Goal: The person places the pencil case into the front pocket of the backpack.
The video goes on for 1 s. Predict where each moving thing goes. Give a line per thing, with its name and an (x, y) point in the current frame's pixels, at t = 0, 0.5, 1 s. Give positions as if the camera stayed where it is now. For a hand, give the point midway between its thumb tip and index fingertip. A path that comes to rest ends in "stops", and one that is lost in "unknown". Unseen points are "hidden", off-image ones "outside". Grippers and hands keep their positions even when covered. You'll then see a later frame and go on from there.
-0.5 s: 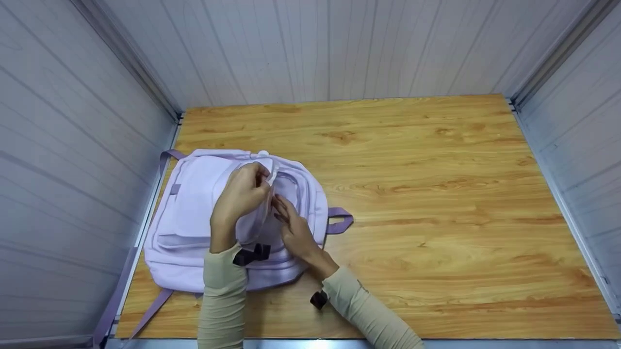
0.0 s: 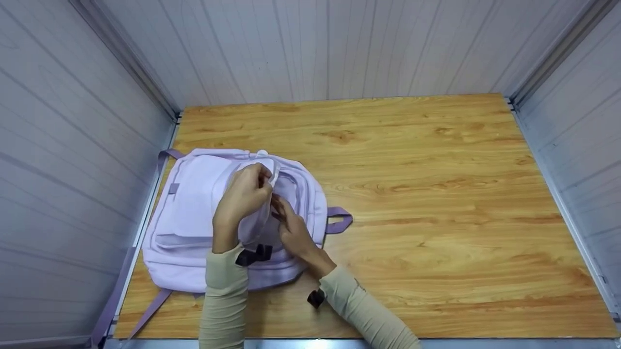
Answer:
left hand: (266, 179) (275, 188) (282, 198)
right hand: (276, 206) (282, 200) (304, 193)

